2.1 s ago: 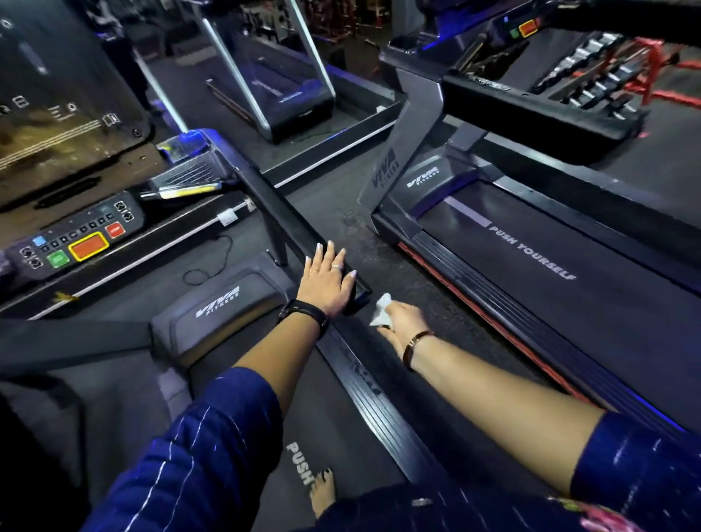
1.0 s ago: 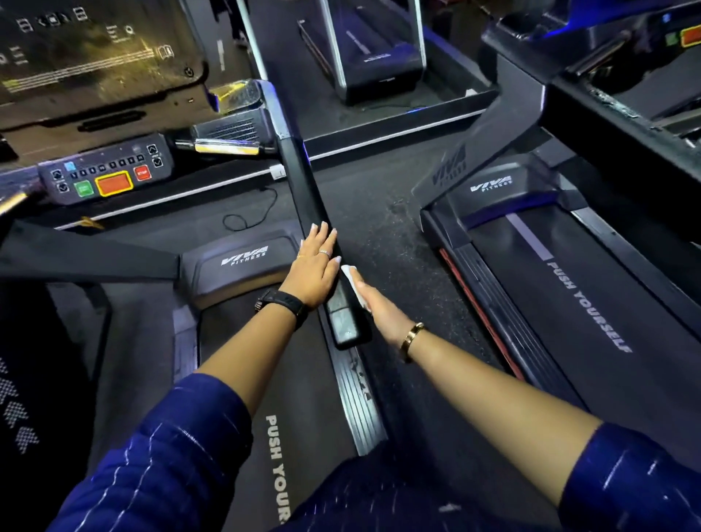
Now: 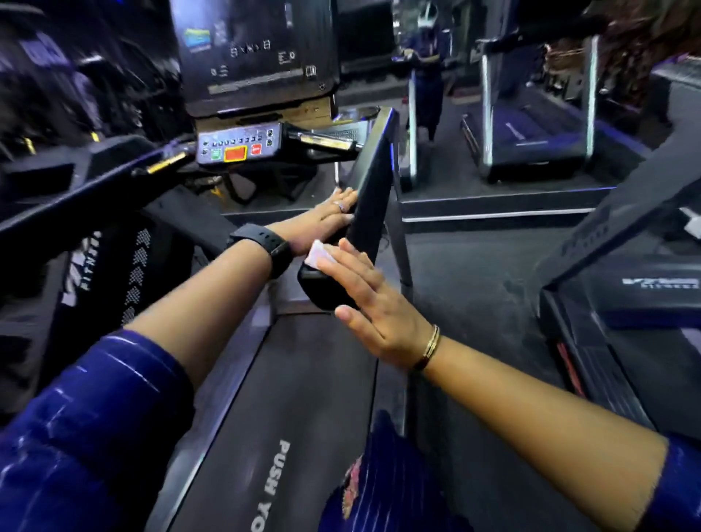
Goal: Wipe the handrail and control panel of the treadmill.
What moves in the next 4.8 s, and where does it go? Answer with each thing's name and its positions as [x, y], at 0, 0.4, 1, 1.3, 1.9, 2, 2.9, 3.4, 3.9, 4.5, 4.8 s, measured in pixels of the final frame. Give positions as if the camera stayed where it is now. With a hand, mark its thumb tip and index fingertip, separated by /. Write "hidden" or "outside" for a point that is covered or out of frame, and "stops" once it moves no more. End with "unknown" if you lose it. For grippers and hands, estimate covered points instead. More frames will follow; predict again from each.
small white wipe: [318, 255] [357, 270] [375, 244] [372, 259] [354, 242] [362, 234] [364, 198] [358, 202] [367, 226] [364, 196] [373, 222]
left hand: [342, 223]/[348, 200] [337, 220]/[340, 198] [343, 219]/[343, 199] [344, 220]/[345, 198] [346, 216]/[349, 191] [346, 216]/[349, 189] [365, 192]/[346, 188] [369, 170]/[358, 186] [390, 217]/[345, 187] [389, 232]/[351, 181] [390, 230]/[350, 179]
right hand: [338, 298]/[331, 252] [347, 326]/[357, 270] [363, 280]/[371, 242] [370, 283]/[373, 239] [368, 249]/[367, 223] [369, 239]/[367, 216] [372, 207]/[363, 190] [369, 213]/[359, 192] [374, 227]/[362, 214] [375, 196]/[363, 185] [380, 227]/[372, 214]

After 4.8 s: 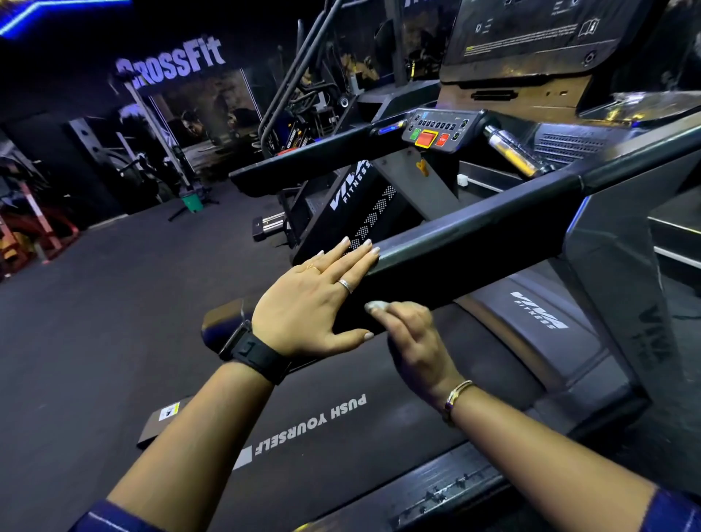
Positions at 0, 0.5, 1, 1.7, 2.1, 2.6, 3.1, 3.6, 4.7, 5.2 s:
small white wipe: [378, 306] [407, 291] [436, 271] [443, 249] [453, 259] [467, 252] [464, 248] [493, 236] [615, 172] [659, 158]
left hand: [372, 329]/[370, 246] [395, 322]/[390, 240] [420, 313]/[414, 229] [442, 299]/[434, 219] [456, 294]/[442, 216] [471, 287]/[450, 214] [493, 273]/[458, 207] [543, 249]/[485, 198] [622, 219]/[543, 179] [627, 217]/[554, 173]
right hand: [393, 316]/[380, 297] [421, 302]/[408, 282] [452, 289]/[443, 265] [462, 253]/[454, 233] [471, 261]/[463, 242] [479, 268]/[472, 244] [476, 259]/[471, 243] [490, 255]/[485, 237] [619, 189]/[628, 160] [663, 180]/[667, 140]

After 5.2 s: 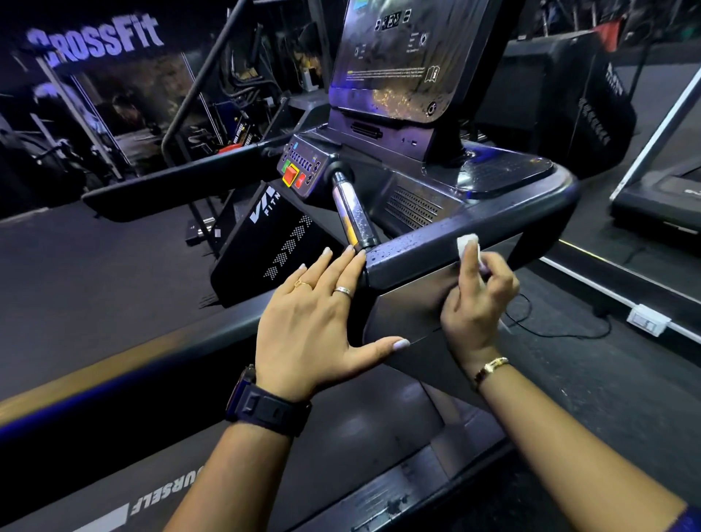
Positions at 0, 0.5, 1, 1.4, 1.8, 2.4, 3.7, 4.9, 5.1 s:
small white wipe: [468, 246] [389, 238] [420, 292] [439, 270] [527, 215] [501, 201] [541, 189] outside outside
left hand: [403, 334]/[354, 258] [406, 322]/[348, 245] [446, 315]/[390, 239] [477, 303]/[417, 232] [510, 298]/[450, 215] [542, 282]/[483, 199] [600, 261]/[538, 182] outside outside
right hand: [472, 269]/[472, 227] [421, 255]/[409, 222] [427, 322]/[429, 283] [441, 311]/[446, 262] [500, 261]/[532, 213] [514, 240]/[510, 198] [555, 230]/[560, 181] outside outside

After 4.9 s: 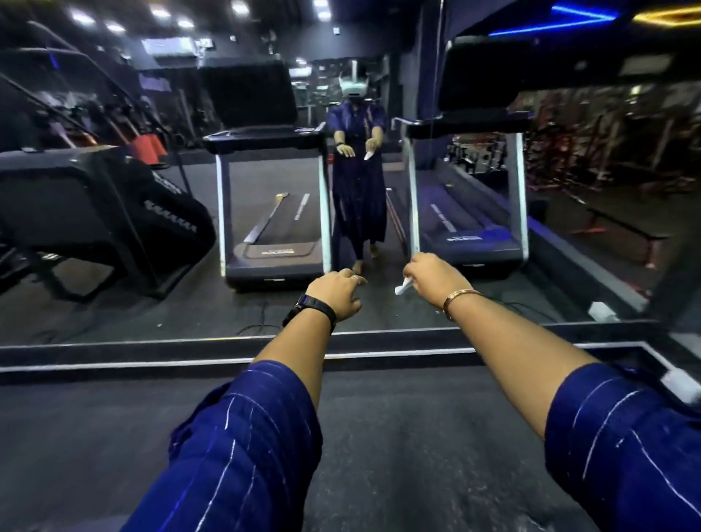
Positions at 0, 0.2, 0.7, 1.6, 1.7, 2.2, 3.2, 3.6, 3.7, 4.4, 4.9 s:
small white wipe: [403, 286] [420, 287] [451, 277] [559, 270] [579, 279] [650, 339] outside outside hidden hidden outside
left hand: [359, 299]/[366, 281] [380, 296]/[388, 281] [405, 273]/[415, 264] [530, 259]/[544, 258] [545, 263]/[561, 264] [635, 333]/[668, 345] outside outside unknown
right hand: [419, 280]/[411, 281] [433, 279]/[428, 280] [458, 274]/[459, 270] [558, 269]/[573, 268] [574, 274]/[593, 276] [652, 349]/[664, 351] outside outside unknown

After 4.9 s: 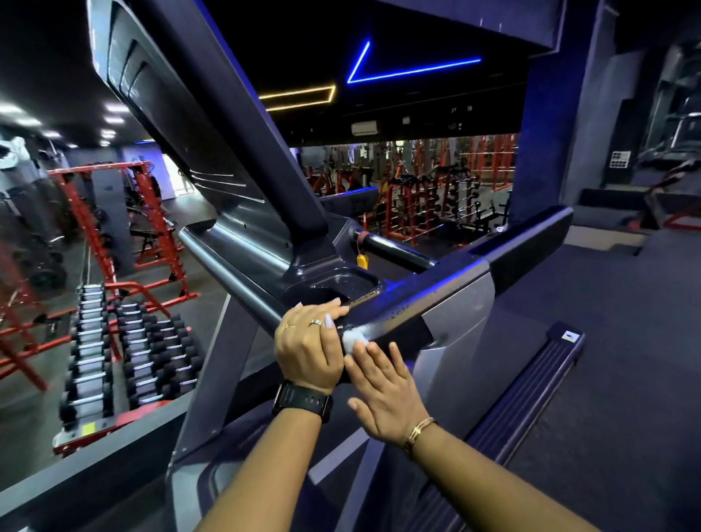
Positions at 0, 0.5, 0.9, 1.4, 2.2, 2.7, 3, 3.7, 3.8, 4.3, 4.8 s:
small white wipe: [354, 340] [385, 343] [375, 319] [346, 319] [376, 296] [423, 317] [316, 349] [341, 295] [341, 303] [320, 308] [329, 280]
left hand: [319, 311]/[343, 305] [321, 309]/[344, 306] [321, 308]/[344, 305] [320, 312]/[334, 290] [327, 315]/[338, 300] [337, 309]/[332, 293] [314, 309]/[327, 290] [366, 325]/[294, 276] [367, 333]/[296, 277] [369, 337]/[302, 275] [347, 322]/[327, 300]
right hand: [352, 386]/[352, 343] [368, 377]/[390, 336] [360, 364]/[375, 320] [375, 341]/[352, 305] [374, 335]/[379, 293] [389, 362]/[410, 318] [342, 386]/[324, 350] [368, 335]/[338, 305] [379, 328]/[342, 304] [362, 312]/[322, 302] [345, 286]/[324, 280]

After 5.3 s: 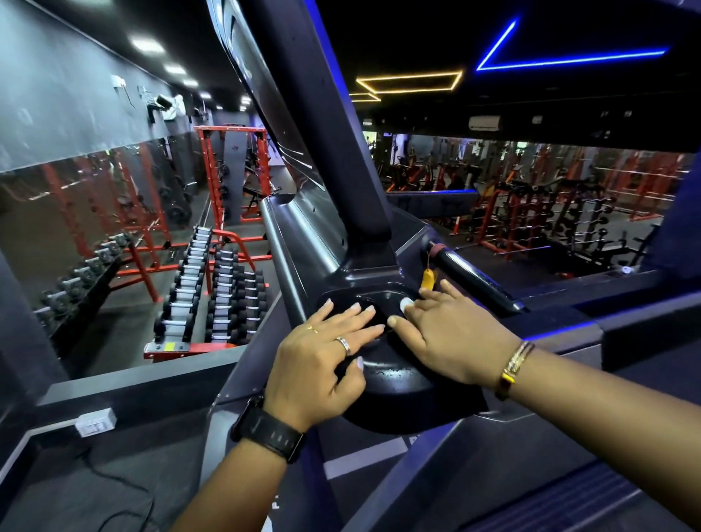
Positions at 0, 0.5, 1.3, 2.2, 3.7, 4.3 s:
small white wipe: [406, 304] [406, 279] [358, 274] [395, 347] [515, 352] [547, 344]
left hand: [359, 353]/[383, 324] [370, 353]/[388, 334] [367, 353]/[381, 333] [366, 354]/[381, 335] [393, 357]/[394, 329] [438, 352]/[425, 324]
right hand: [392, 318]/[400, 309] [400, 296]/[402, 276] [379, 301]/[362, 272] [403, 377]/[400, 356] [495, 394]/[525, 349] [515, 387]/[550, 343]

